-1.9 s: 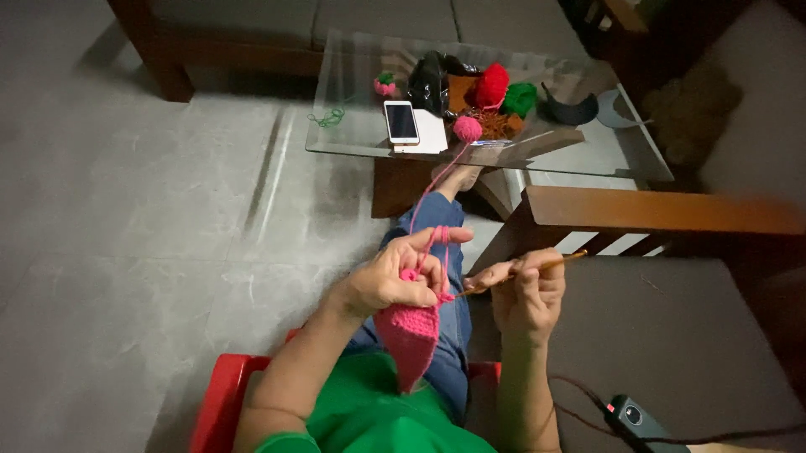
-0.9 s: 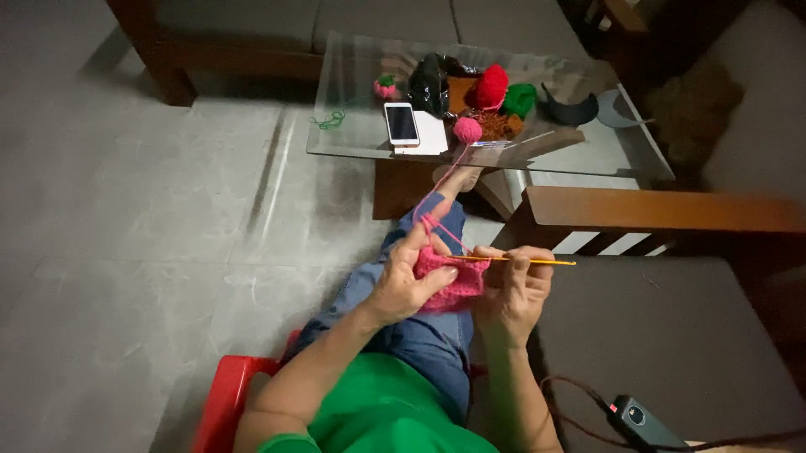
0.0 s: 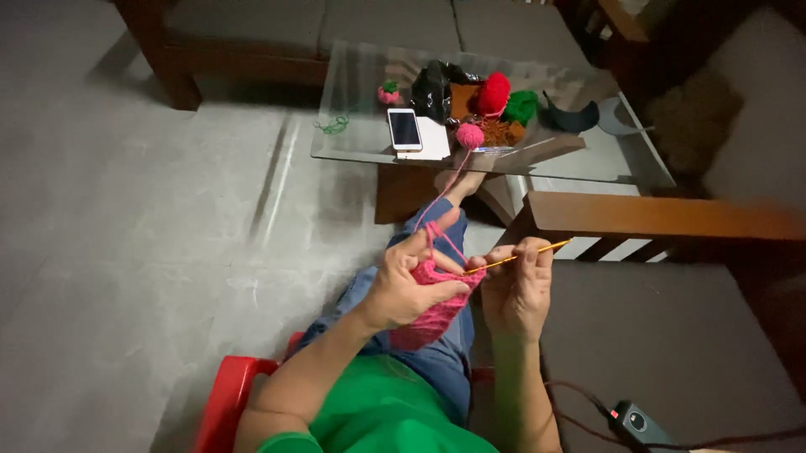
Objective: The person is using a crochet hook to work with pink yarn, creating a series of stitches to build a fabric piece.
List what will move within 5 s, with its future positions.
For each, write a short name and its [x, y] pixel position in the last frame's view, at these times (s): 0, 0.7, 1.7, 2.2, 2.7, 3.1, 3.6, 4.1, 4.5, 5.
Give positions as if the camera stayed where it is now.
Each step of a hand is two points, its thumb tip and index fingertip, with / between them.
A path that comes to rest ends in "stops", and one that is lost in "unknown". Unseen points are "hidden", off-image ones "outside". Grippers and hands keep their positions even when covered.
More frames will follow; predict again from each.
gold crochet hook: [514, 258] [520, 279] [503, 313] [512, 275] [484, 304] [484, 306] [489, 284] [523, 290] [501, 268] [512, 267]
pink crocheted fabric piece: [433, 308] [415, 322] [419, 329] [407, 328] [416, 318] [430, 323] [428, 324] [409, 325] [412, 333] [454, 305]
left hand: [478, 293]/[461, 216] [456, 293]/[457, 229] [453, 297]/[437, 211] [441, 298]/[459, 239] [440, 296]/[432, 225] [460, 284]/[439, 220] [456, 296]/[438, 216] [446, 295]/[448, 234] [443, 303]/[456, 252] [435, 285]/[437, 285]
right hand: [533, 252]/[522, 251] [536, 278]/[529, 276] [488, 312]/[485, 309] [521, 267]/[518, 268] [465, 305]/[461, 294] [454, 296]/[471, 294] [479, 286]/[478, 276] [513, 285]/[497, 288] [502, 266]/[498, 268] [519, 263]/[513, 261]

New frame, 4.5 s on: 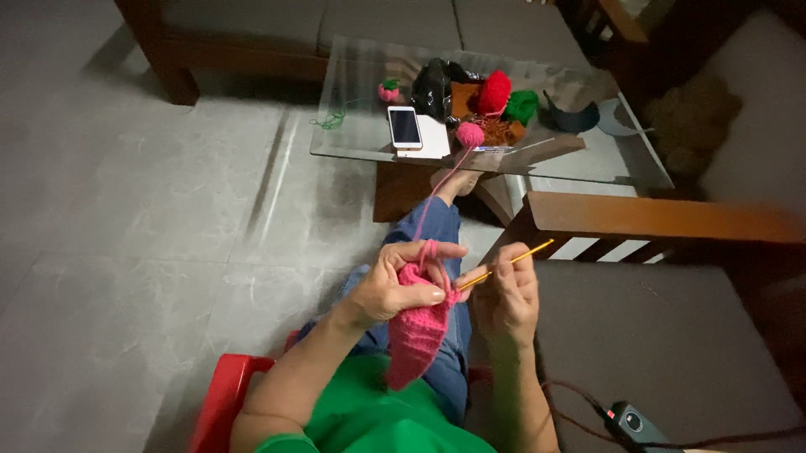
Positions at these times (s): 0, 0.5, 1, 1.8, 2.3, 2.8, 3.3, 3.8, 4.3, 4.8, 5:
gold crochet hook: [504, 266] [515, 265] [516, 269] [519, 286] [502, 279] [531, 286] [532, 285] [532, 289] [529, 291] [510, 278] [515, 269]
pink crocheted fabric piece: [416, 330] [457, 303] [470, 311] [455, 329] [440, 329] [427, 320] [410, 331] [423, 333] [415, 328] [439, 310] [456, 291]
left hand: [446, 300]/[459, 249] [439, 282]/[441, 282] [415, 240]/[442, 232] [487, 289]/[444, 201] [474, 286]/[437, 194] [464, 281]/[446, 195] [443, 299]/[476, 243] [460, 304]/[473, 244] [454, 307]/[471, 254] [473, 296]/[467, 224] [482, 306]/[476, 225]
right hand: [505, 263]/[500, 265] [523, 261]/[516, 259] [523, 261]/[518, 263] [512, 285]/[510, 277] [498, 281]/[498, 273] [526, 283]/[520, 276] [532, 285]/[522, 282] [524, 291]/[519, 287] [520, 290]/[518, 286] [491, 272]/[494, 276] [509, 260]/[505, 264]

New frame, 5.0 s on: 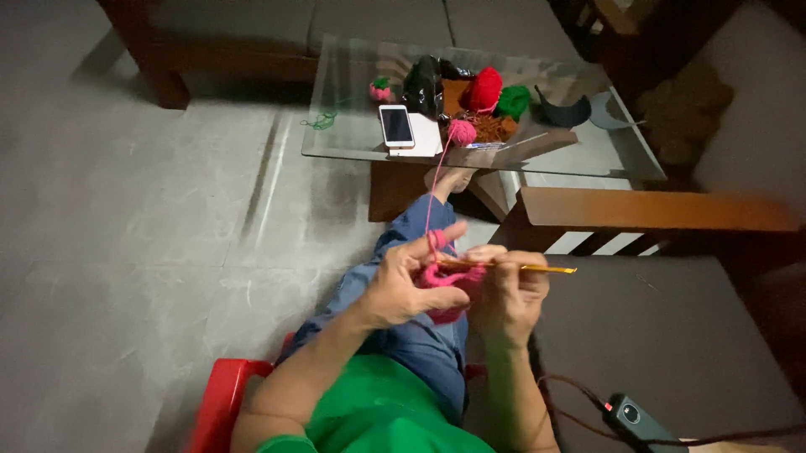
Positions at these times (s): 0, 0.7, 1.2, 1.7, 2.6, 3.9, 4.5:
gold crochet hook: [508, 267] [514, 266] [513, 259] [508, 280] [511, 298] [517, 268] [478, 283]
pink crocheted fabric piece: [450, 291] [441, 320] [417, 312] [413, 300] [409, 314] [453, 315] [439, 315]
left hand: [476, 305]/[468, 224] [471, 295]/[465, 239] [450, 294]/[459, 253] [436, 278]/[454, 246] [444, 278]/[453, 246] [415, 264]/[394, 281] [458, 270]/[415, 197]
right hand: [501, 258]/[497, 262] [524, 265]/[513, 260] [519, 256]/[509, 254] [490, 277]/[491, 276] [527, 311]/[502, 289] [521, 262]/[514, 265] [459, 275]/[459, 274]

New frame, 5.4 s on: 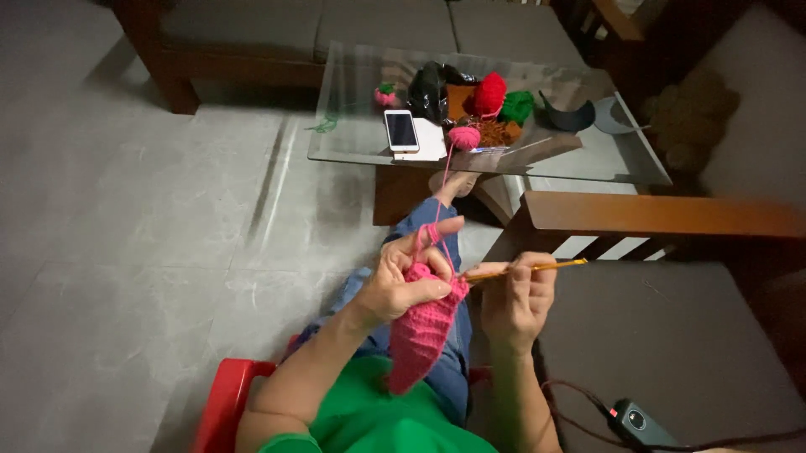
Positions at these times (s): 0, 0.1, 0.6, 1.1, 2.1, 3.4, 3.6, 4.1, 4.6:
gold crochet hook: [525, 271] [519, 267] [506, 278] [482, 277] [518, 294] [505, 268] [511, 297] [521, 267] [531, 273]
pink crocheted fabric piece: [422, 327] [425, 330] [444, 308] [428, 318] [399, 339] [462, 313] [446, 322] [438, 312] [422, 319]
left hand: [451, 293]/[458, 223] [453, 297]/[462, 228] [468, 284]/[447, 214] [452, 280]/[431, 206] [432, 317]/[464, 280] [477, 331]/[447, 202] [474, 285]/[440, 203] [465, 291]/[456, 221] [455, 292]/[456, 228]
right hand: [528, 267]/[520, 271] [521, 265]/[518, 268] [498, 275]/[497, 272] [474, 282]/[477, 273] [520, 293]/[514, 292] [512, 261]/[508, 263] [498, 277]/[494, 279] [533, 264]/[522, 260] [538, 274]/[530, 271]

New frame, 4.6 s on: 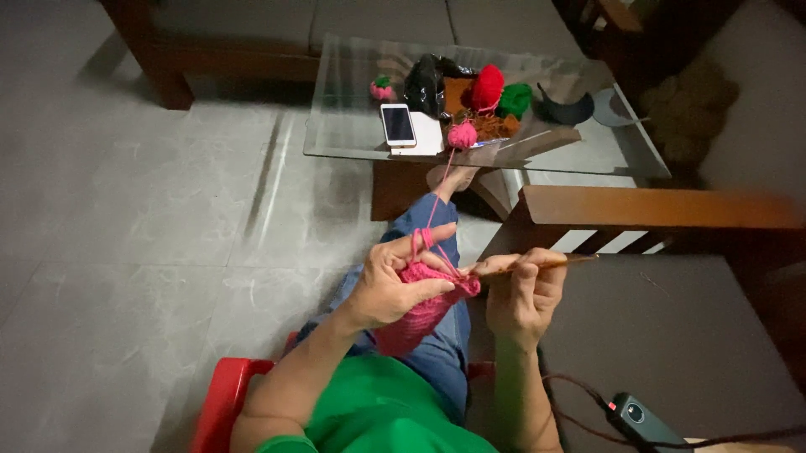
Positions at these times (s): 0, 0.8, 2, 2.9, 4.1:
gold crochet hook: [529, 267] [480, 293] [485, 288] [519, 285] [488, 273]
pink crocheted fabric piece: [419, 315] [424, 324] [431, 296] [422, 308] [439, 306]
left hand: [452, 287]/[453, 223] [453, 284]/[431, 206] [456, 282]/[440, 214] [444, 280]/[442, 224] [429, 276]/[419, 190]
right hand: [536, 268]/[527, 265] [462, 300]/[471, 294] [477, 292]/[482, 286] [517, 284]/[510, 284] [499, 264]/[492, 264]

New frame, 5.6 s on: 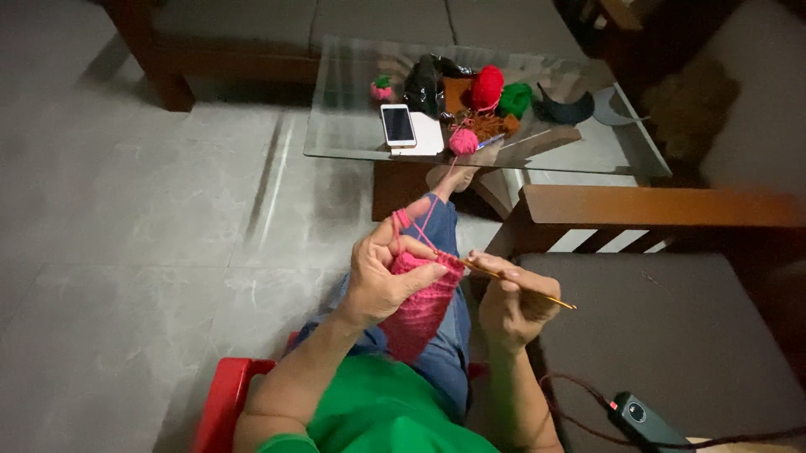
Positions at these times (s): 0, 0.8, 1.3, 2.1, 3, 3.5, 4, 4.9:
gold crochet hook: [515, 283] [516, 278] [514, 287] [509, 268] [481, 258] [494, 251] [502, 255] [506, 259]
pink crocheted fabric piece: [421, 306] [400, 328] [395, 334] [398, 329] [435, 312] [449, 299] [443, 312] [446, 289]
pink yarn ball: [463, 142] [464, 152] [475, 224] hidden hidden hidden hidden hidden
left hand: [447, 276]/[424, 201] [439, 294]/[459, 239] [432, 305]/[468, 263] [437, 293]/[457, 252] [460, 281]/[452, 225] [432, 267]/[412, 278] [457, 289]/[452, 268] [444, 263]/[432, 219]
right hand: [507, 284]/[505, 277] [513, 276]/[512, 273] [514, 286]/[511, 281] [517, 264]/[512, 263] [472, 252]/[477, 258] [502, 242]/[502, 247] [512, 246]/[510, 249] [515, 252]/[520, 252]

